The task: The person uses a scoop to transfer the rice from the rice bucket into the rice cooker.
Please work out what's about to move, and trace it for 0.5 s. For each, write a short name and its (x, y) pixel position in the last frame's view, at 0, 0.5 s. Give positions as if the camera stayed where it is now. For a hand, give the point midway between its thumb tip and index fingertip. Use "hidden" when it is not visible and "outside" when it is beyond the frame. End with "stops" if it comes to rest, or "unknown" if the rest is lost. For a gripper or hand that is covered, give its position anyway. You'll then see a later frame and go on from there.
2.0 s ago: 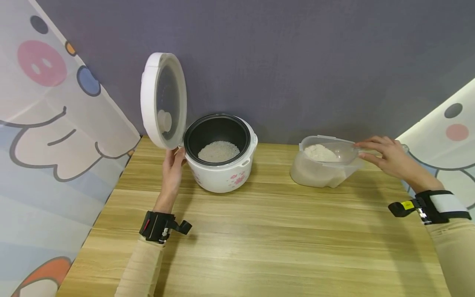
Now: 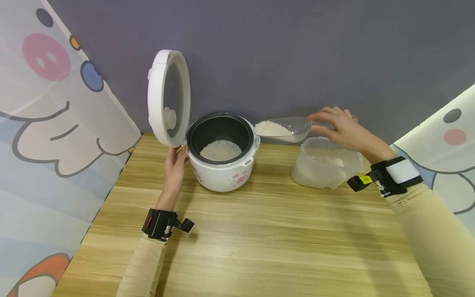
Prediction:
clear plastic scoop: (301, 128) (286, 120)
right hand: (313, 123) (296, 115)

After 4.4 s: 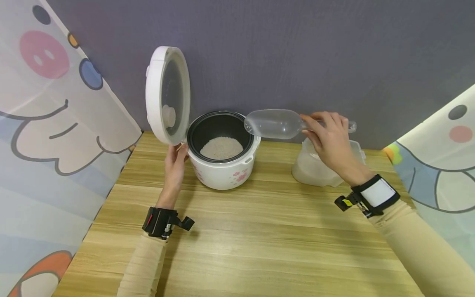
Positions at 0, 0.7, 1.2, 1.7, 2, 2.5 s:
clear plastic scoop: (291, 125) (332, 137) (354, 143) (366, 147) (370, 143) (359, 141)
right hand: (304, 123) (347, 136) (368, 144) (383, 144) (388, 140) (377, 135)

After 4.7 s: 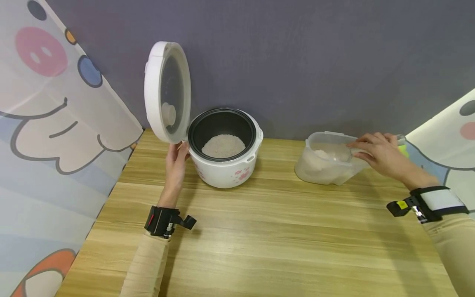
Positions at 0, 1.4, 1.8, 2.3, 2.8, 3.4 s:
clear plastic scoop: (344, 153) (356, 150) (358, 150) (360, 148) (356, 142) (324, 129)
right hand: (355, 151) (368, 149) (372, 149) (378, 148) (375, 140) (338, 123)

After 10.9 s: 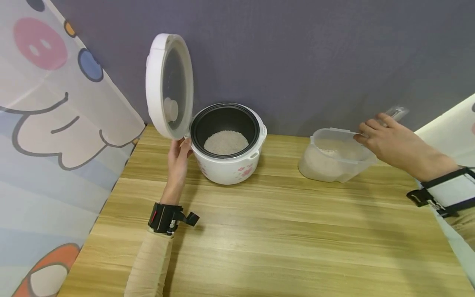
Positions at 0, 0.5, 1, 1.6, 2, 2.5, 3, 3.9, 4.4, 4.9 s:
clear plastic scoop: (356, 145) (353, 149) (352, 151) (352, 150) (351, 151) (353, 151) (355, 149) (361, 148) (367, 147) (371, 146)
right hand: (374, 141) (365, 149) (363, 150) (363, 150) (363, 153) (364, 153) (369, 149) (377, 146) (385, 147) (387, 145)

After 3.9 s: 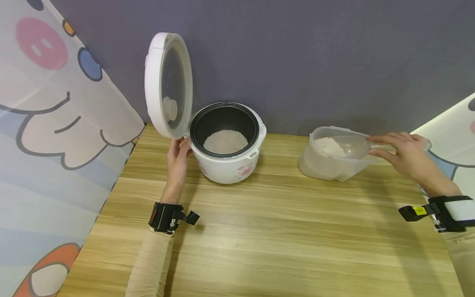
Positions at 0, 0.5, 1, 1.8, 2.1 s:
clear plastic scoop: (360, 147) (366, 146) (370, 145) (359, 133) (339, 125)
right hand: (376, 145) (384, 147) (386, 144) (378, 131) (355, 122)

